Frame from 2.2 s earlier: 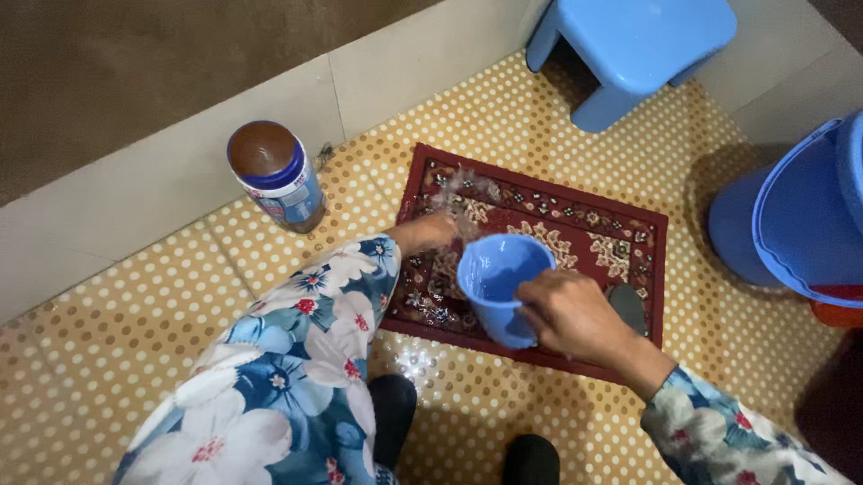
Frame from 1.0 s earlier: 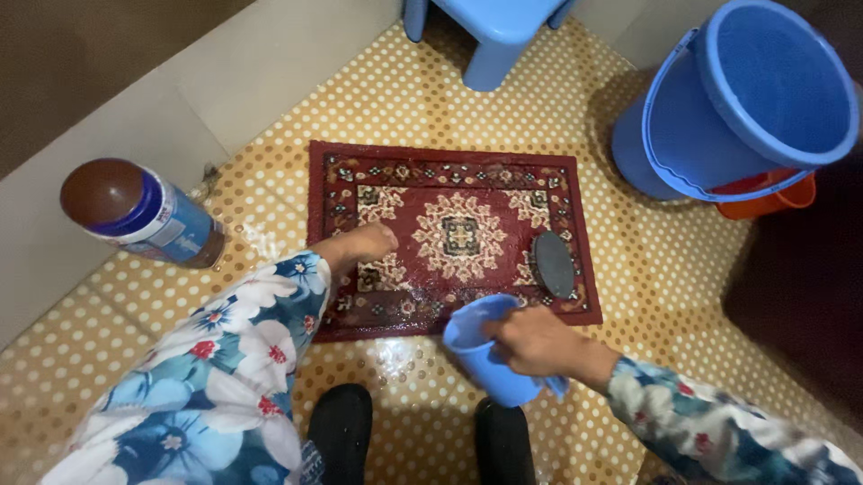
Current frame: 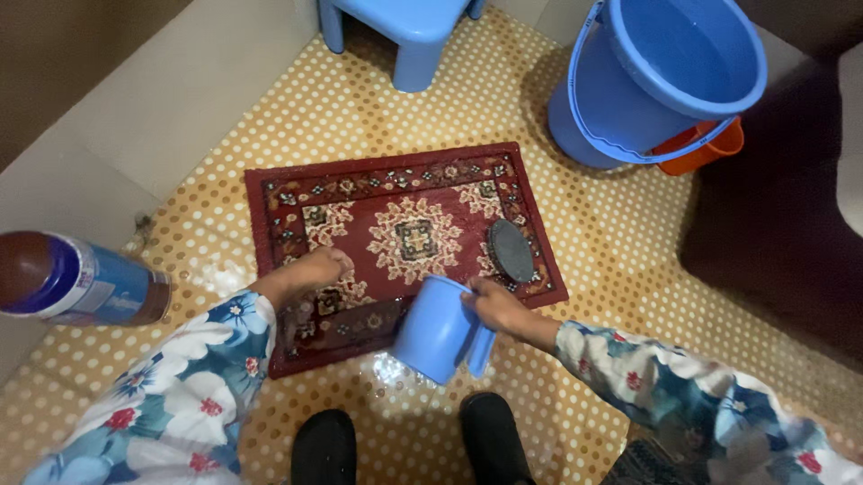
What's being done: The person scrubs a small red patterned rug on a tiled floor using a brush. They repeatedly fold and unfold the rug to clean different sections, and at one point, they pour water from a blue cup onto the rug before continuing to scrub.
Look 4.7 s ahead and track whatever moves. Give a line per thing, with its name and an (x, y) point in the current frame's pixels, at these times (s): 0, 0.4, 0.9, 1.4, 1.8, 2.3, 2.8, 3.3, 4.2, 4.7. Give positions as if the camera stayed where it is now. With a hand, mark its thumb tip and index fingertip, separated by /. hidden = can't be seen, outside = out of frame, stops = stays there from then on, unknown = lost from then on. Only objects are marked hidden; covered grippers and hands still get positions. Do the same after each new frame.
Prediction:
blue plastic mug: (437, 330) (471, 250) outside (742, 11) hidden hidden hidden hidden hidden hidden
dark oval scrub brush: (511, 251) (511, 251) (511, 251) (511, 251) (499, 227) (298, 253) (418, 185) (414, 168) (495, 210) (330, 297)
left hand: (344, 265)/(350, 273) (353, 264)/(357, 269) (350, 275)/(357, 285) (331, 292)/(336, 285) (311, 321)/(310, 315) (303, 331)/(276, 285) (311, 295)/(290, 254) (309, 274)/(289, 231) (286, 242)/(295, 231) (280, 225)/(290, 210)
right hand: (465, 295)/(467, 290) (525, 242)/(516, 249) (714, 4)/outside (620, 83)/(622, 62) (479, 248)/(490, 195) (287, 268)/(276, 221) (390, 187)/(398, 156) (386, 169)/(386, 136) (454, 220)/(468, 186) (328, 295)/(296, 251)

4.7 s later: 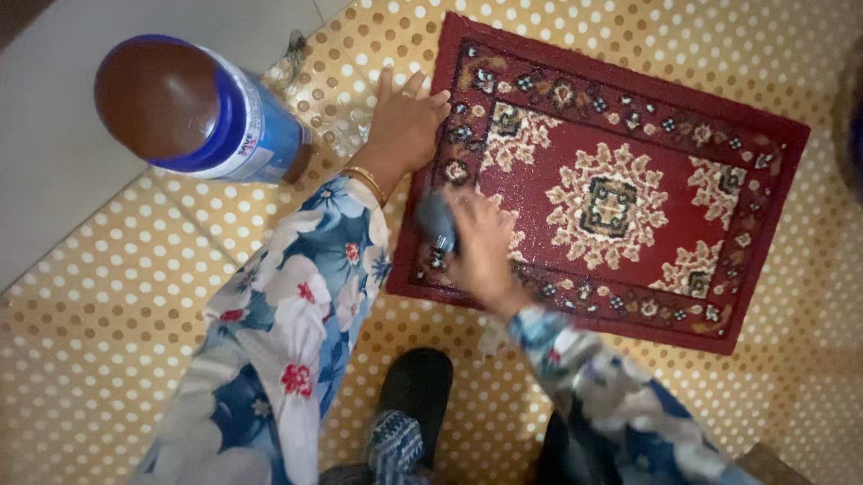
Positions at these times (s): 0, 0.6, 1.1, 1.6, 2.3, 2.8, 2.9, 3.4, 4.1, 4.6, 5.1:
dark oval scrub brush: (436, 226) (441, 296) (681, 306) (708, 270) (711, 246) (482, 174) (565, 164) (483, 82) (629, 184) (784, 211) (662, 303)
left hand: (427, 129)/(443, 110) (436, 221)/(447, 173) (449, 251)/(460, 180) (459, 304)/(450, 205) (459, 307)/(451, 208) (453, 315)/(450, 215) (452, 315)/(450, 213) (453, 309)/(448, 208) (472, 303)/(471, 206) (526, 292)/(465, 218) (532, 299)/(473, 223)
right hand: (456, 252)/(446, 188) (425, 323)/(426, 273) (644, 307)/(691, 283) (668, 280)/(716, 249) (667, 252)/(703, 221) (453, 210)/(463, 160) (524, 204)/(541, 155) (444, 126)/(450, 69) (567, 205)/(598, 163) (701, 220)/(754, 190) (606, 319)/(631, 280)

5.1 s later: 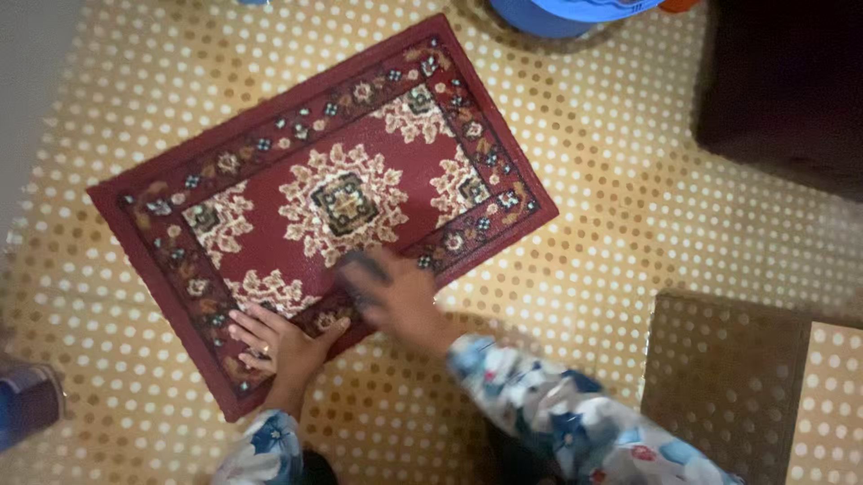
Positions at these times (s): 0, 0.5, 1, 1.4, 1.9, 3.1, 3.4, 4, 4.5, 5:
dark oval scrub brush: (363, 278) (444, 173) (551, 133) (278, 205) (256, 181) (366, 196) (527, 142) (306, 245) (95, 282) (276, 86)
left hand: (349, 322)/(245, 306) (340, 329)/(239, 310) (341, 340)/(237, 321) (340, 338)/(237, 321) (342, 350)/(245, 333) (338, 340)/(240, 322) (336, 340)/(241, 316) (211, 409)/(191, 388) (237, 332)/(205, 313) (229, 322)/(211, 315)
right hand: (371, 309)/(349, 270) (436, 202)/(458, 160) (513, 138)/(538, 115) (282, 221)/(270, 205) (259, 197)/(258, 140) (377, 219)/(357, 178) (500, 155)/(521, 115) (313, 282)/(288, 223) (112, 324)/(60, 286) (269, 119)/(247, 65)

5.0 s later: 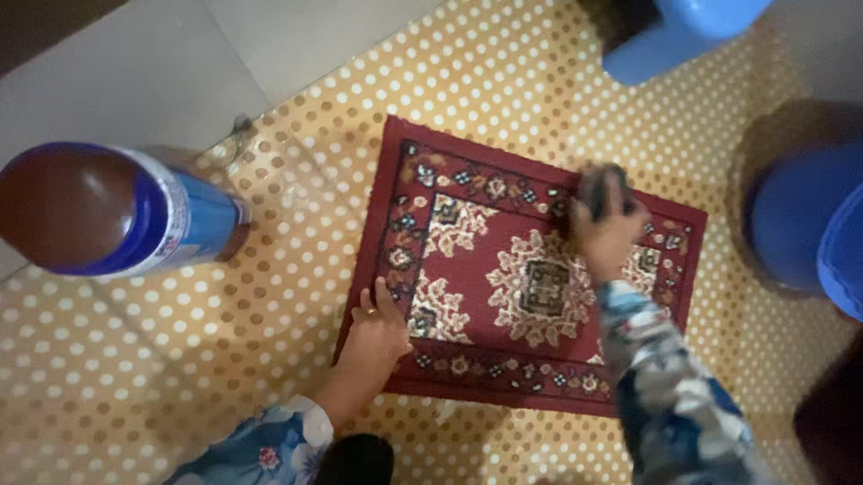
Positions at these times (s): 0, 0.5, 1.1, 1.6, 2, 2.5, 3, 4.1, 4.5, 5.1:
dark oval scrub brush: (605, 194) (566, 155) (436, 134) (377, 285) (384, 371) (457, 172) (425, 426) (470, 282) (492, 180) (487, 388)
left hand: (385, 318)/(375, 299) (389, 314)/(380, 296) (369, 142)/(393, 105) (381, 129)/(391, 115) (384, 184)/(391, 153) (376, 188)/(387, 157) (372, 200)/(378, 167) (376, 270)/(386, 230) (384, 262)/(383, 236) (385, 335)/(398, 270)
right hand: (567, 205)/(601, 164) (535, 169)/(563, 130) (435, 174)/(440, 109) (404, 318)/(369, 271) (407, 393)/(374, 353) (469, 204)/(459, 149) (440, 456)/(411, 412) (492, 296)/(478, 259) (503, 204)/(500, 162) (509, 411)/(475, 369)

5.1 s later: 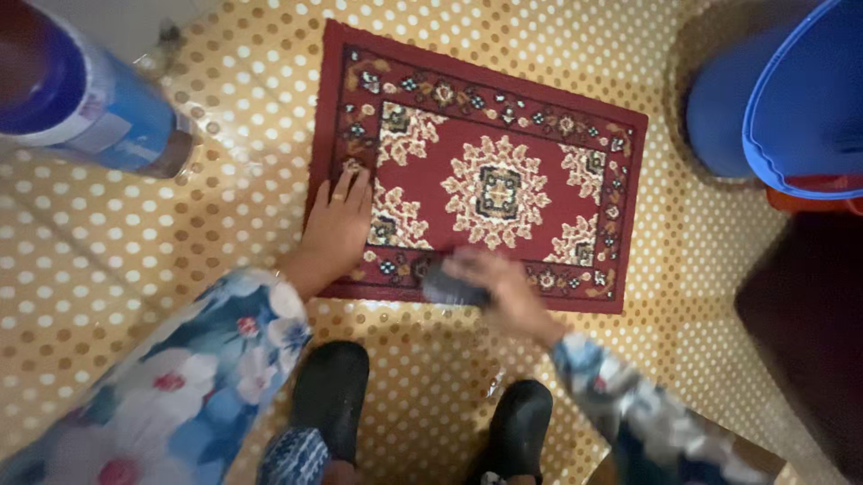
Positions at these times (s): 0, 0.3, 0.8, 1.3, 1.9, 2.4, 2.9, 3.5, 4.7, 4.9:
dark oval scrub brush: (456, 282) (506, 96) (474, 233) (556, 302) (473, 304) (640, 258) (629, 240) (636, 211) (519, 118) (649, 131)
left hand: (359, 252)/(363, 189) (363, 260)/(361, 194) (357, 259)/(359, 190) (368, 271)/(360, 195) (428, 286)/(377, 234) (430, 288)/(372, 235) (437, 304)/(376, 232) (440, 310)/(375, 239) stops
right hand: (478, 301)/(443, 265) (516, 125)/(516, 79) (490, 253)/(472, 216) (566, 335)/(544, 284) (472, 320)/(468, 272) (617, 269)/(635, 244) (603, 254)/(634, 225) (610, 228)/(645, 198) (517, 154)/(537, 120) (612, 134)/(653, 117)

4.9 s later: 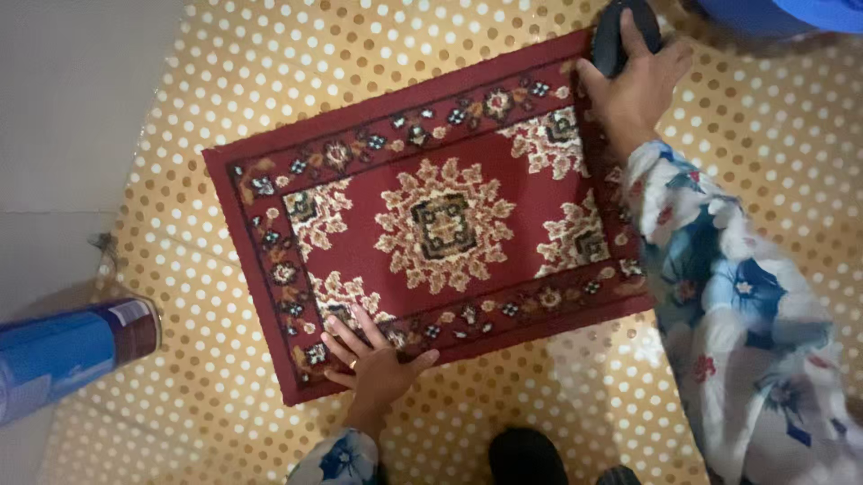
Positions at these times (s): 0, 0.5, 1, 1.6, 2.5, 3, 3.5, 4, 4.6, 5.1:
dark oval scrub brush: (624, 36) (653, 55) (670, 134) (660, 199) (568, 287) (565, 275) (654, 231) (359, 232) (392, 246) (438, 237)
small red patterned rug: (442, 225) (442, 225) (442, 225) (442, 225) (442, 225) (433, 234) (491, 217) (503, 204) stops
left hand: (439, 354)/(353, 311) (434, 358)/(345, 315) (430, 360)/(342, 314) (428, 363)/(338, 313) (378, 331)/(315, 316) (326, 288)/(318, 305) (520, 297)/(490, 263) (466, 351)/(408, 285) (465, 345)/(408, 283) (465, 338)/(406, 273)
right hand: (572, 69)/(622, 14) (609, 78)/(647, 32) (634, 158)/(677, 107) (633, 229)/(669, 176) (546, 322)/(566, 259) (553, 312)/(573, 243) (631, 232)/(683, 183) (374, 274)/(341, 232) (430, 230)/(401, 196) (461, 270)/(420, 235)

